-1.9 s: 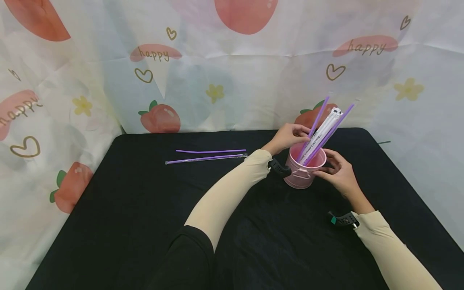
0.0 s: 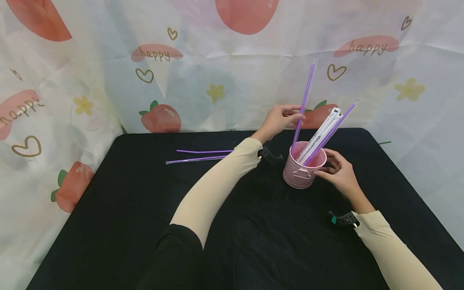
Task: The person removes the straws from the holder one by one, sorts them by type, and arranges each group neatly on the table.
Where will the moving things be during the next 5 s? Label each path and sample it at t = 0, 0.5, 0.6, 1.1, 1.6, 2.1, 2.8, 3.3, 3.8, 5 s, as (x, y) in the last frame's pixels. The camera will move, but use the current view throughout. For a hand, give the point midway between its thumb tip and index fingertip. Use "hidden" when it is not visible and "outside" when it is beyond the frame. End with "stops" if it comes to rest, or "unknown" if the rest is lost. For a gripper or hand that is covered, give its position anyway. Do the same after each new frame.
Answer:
purple wrapped straw: (303, 109) (297, 95) (295, 93) (282, 96) (261, 115) (241, 128) (218, 140) (207, 144) (207, 150) (211, 162)
left hand: (312, 113) (307, 95) (305, 92) (293, 94) (274, 112) (253, 126) (227, 144) (217, 147) (216, 150) (222, 161)

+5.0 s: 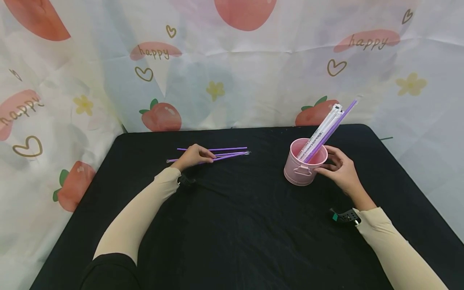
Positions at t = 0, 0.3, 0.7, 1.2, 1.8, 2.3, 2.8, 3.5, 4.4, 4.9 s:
left hand: (223, 159) (224, 161) (223, 162) (222, 163) (225, 163) (222, 161) (221, 152) (234, 135) (271, 126) (292, 126)

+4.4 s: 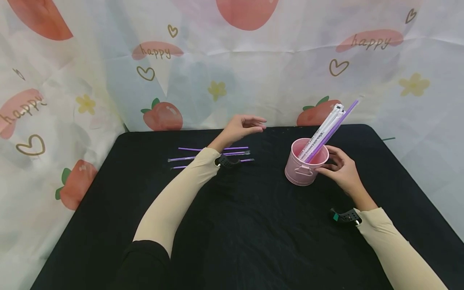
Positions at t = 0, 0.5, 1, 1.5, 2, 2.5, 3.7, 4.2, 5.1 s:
left hand: (272, 125) (293, 126) (306, 128) (317, 131) (324, 132) (328, 133) (324, 136) (322, 134) (321, 128)

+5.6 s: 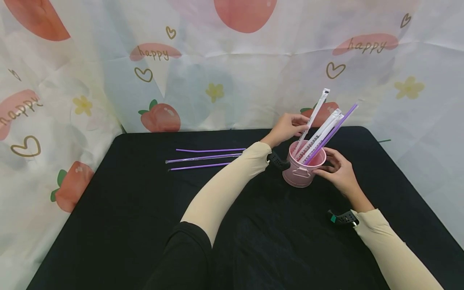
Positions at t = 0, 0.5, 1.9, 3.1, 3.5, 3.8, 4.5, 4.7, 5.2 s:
white paper-wrapped straw: (310, 122) (308, 111) (264, 115) (225, 166) (219, 177) (214, 186) (211, 188) stops
left hand: (317, 125) (318, 107) (274, 115) (237, 163) (231, 176) (228, 184) (225, 187) stops

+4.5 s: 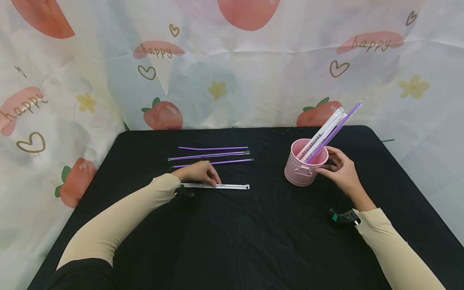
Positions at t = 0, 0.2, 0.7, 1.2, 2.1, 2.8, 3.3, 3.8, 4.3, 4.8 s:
white paper-wrapped straw: (213, 186) (214, 186) (213, 190) (212, 190) (201, 189) stops
left hand: (227, 185) (227, 185) (226, 188) (226, 188) (231, 172) (245, 143) (275, 131) (299, 127) (319, 135) (329, 140)

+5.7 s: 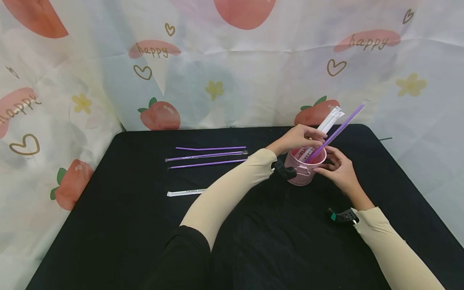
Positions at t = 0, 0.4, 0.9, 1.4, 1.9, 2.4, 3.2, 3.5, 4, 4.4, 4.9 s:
purple wrapped straw: (336, 133) (342, 138) (345, 140) (340, 133) (331, 124) (325, 109) (305, 91) (283, 99) (252, 109) (232, 117) (219, 123)
left hand: (332, 142) (336, 146) (336, 153) (333, 148) (330, 137) (327, 118) (310, 99) (288, 107) (261, 112) (241, 118) (229, 123)

